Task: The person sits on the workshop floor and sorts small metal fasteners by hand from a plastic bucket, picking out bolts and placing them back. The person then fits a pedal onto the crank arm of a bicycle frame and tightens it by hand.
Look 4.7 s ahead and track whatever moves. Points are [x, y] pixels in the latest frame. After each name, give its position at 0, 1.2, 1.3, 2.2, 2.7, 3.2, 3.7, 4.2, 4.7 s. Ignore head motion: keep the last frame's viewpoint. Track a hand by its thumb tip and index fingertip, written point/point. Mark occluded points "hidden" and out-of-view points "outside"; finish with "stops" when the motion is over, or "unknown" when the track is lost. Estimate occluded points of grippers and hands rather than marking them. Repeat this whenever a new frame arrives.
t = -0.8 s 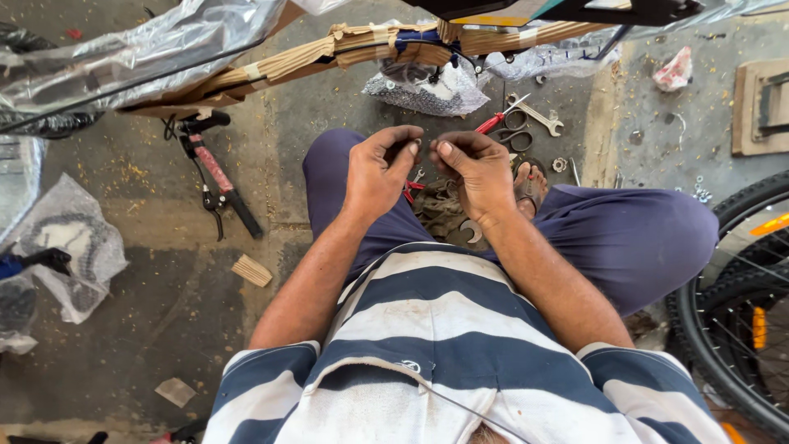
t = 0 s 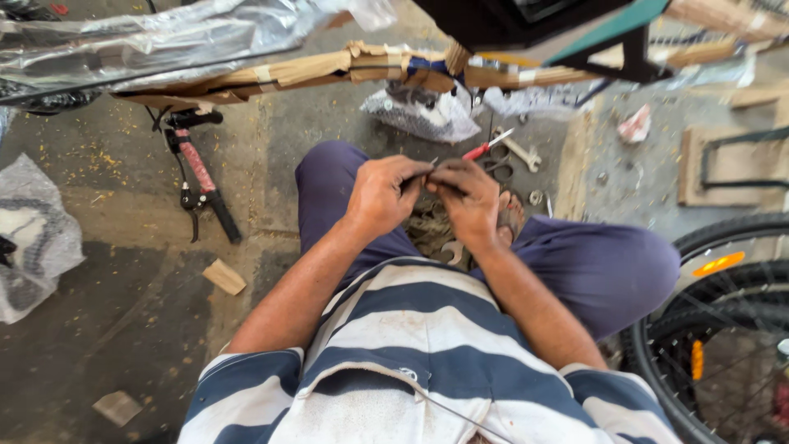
small metal bolt: [433, 163] [406, 74] [409, 71] [430, 51] [434, 40] [440, 28] hidden hidden hidden
left hand: [420, 178]/[428, 167] [422, 82]/[407, 49] [433, 46]/[420, 16] [428, 33]/[416, 18] [439, 47]/[432, 28] [431, 55]/[432, 34] outside outside outside
right hand: [436, 189]/[435, 179] [417, 95]/[419, 83] [416, 95]/[417, 82] [413, 88]/[411, 77] [446, 76]/[450, 65] [453, 64]/[460, 51] outside outside outside

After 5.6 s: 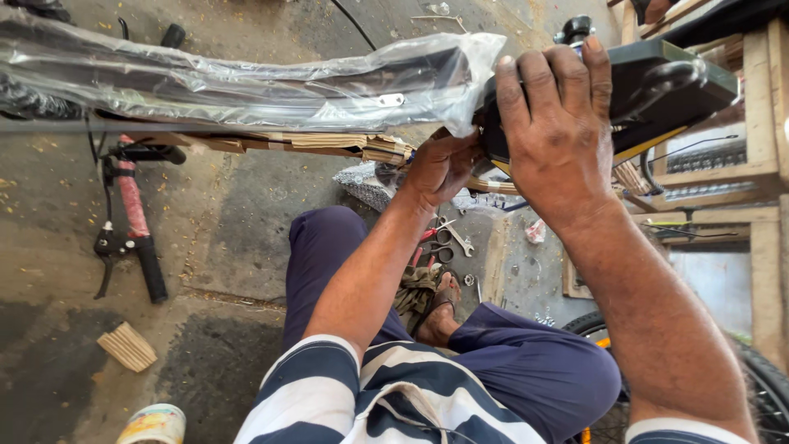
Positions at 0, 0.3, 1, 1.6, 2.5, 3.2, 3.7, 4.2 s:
left hand: [474, 129]/[487, 116] [462, 121]/[476, 110] [451, 135]/[453, 129] [464, 134]/[463, 119] [462, 133]/[461, 115] [460, 137]/[456, 122] [455, 131]/[460, 111] [461, 120]/[479, 104]
right hand: [517, 105]/[511, 68] [505, 112]/[502, 60] [490, 114]/[495, 63] [499, 110]/[501, 67] [495, 112]/[500, 66] [496, 108]/[496, 64] [491, 107]/[492, 60] [489, 111]/[493, 62]

